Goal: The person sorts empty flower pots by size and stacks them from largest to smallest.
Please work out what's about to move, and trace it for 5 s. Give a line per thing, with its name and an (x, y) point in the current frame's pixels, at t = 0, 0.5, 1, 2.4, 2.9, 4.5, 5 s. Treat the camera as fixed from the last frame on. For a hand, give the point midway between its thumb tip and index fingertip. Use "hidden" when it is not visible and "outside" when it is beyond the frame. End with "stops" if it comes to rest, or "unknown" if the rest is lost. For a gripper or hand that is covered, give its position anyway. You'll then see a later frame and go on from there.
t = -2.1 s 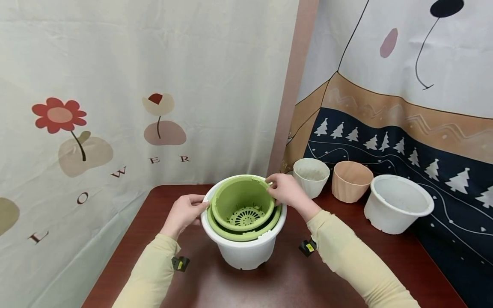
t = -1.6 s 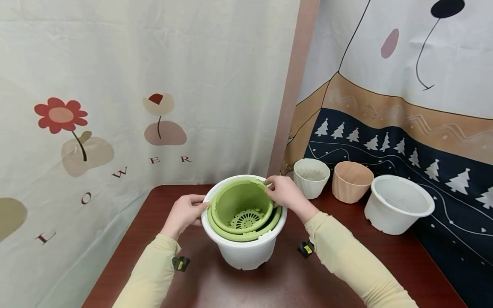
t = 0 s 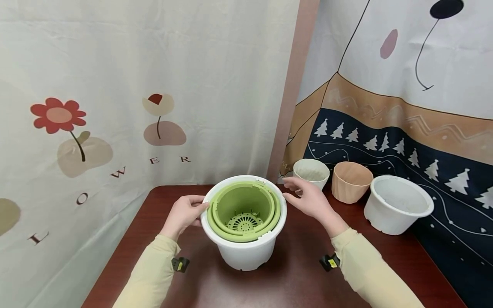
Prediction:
right hand: (277, 188) (288, 194) (307, 199) (368, 198) (379, 197) unknown

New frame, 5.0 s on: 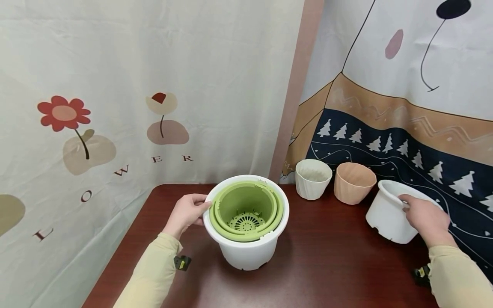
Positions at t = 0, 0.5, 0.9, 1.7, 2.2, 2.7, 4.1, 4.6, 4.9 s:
medium white plastic pot: (401, 211) (392, 216) (381, 212) (354, 197) (337, 185) (323, 174) (274, 171) (260, 175) (255, 177)
right hand: (400, 207) (401, 206) (392, 203) (365, 191) (348, 182) (335, 173) (288, 173) (272, 177) (268, 181)

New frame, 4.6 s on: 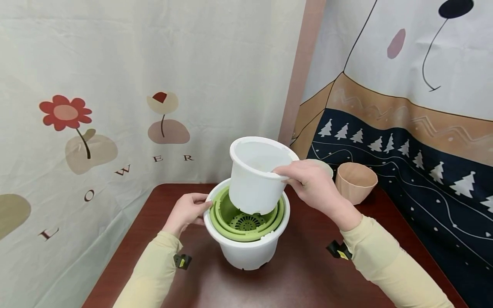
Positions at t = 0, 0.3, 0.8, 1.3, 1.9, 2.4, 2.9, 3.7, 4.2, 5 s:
medium white plastic pot: (260, 175) (255, 177) (248, 186) (246, 195) (246, 200) (246, 203) stops
right hand: (273, 177) (268, 181) (259, 192) (257, 204) (255, 213) (255, 218) (255, 219) (268, 212) (282, 206) (300, 202)

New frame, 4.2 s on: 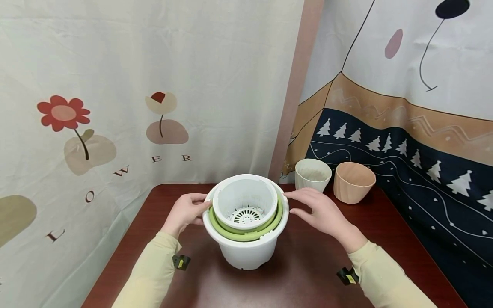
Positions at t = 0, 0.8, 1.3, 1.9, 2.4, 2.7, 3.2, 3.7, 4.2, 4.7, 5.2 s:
peach ribbed pot: (354, 182) (354, 182) (354, 182) (354, 182) (354, 182) (352, 182) (353, 182) (353, 183) (354, 185) (355, 190) (356, 193)
right hand: (281, 205) (299, 201) (310, 199) (329, 188) (340, 181) (340, 183) (340, 187) (343, 189) (345, 191) (347, 192) (351, 194)

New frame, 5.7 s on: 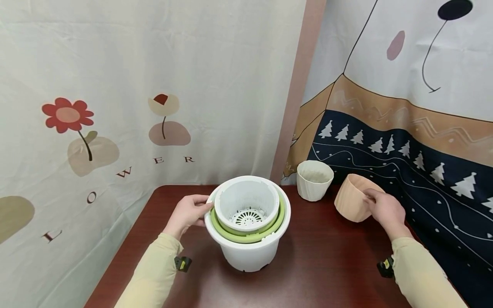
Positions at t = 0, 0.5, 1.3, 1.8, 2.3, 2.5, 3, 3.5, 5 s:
peach ribbed pot: (357, 198) (357, 193) (350, 179) (339, 170) (323, 164) (317, 162) (296, 160) (276, 163) (250, 195)
right hand: (359, 197) (364, 193) (360, 180) (350, 174) (336, 170) (329, 170) (310, 169) (290, 173) (258, 205)

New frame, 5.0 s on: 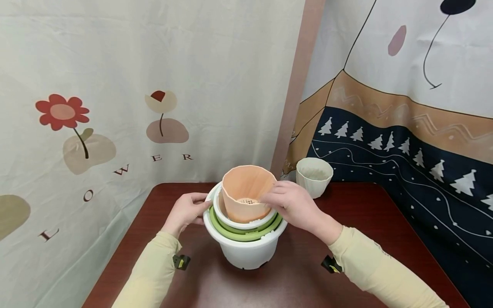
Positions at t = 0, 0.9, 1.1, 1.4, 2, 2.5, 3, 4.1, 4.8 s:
right hand: (258, 204) (253, 213) (253, 213) (253, 214) (255, 212) (269, 205) (282, 203) (300, 206) (305, 193)

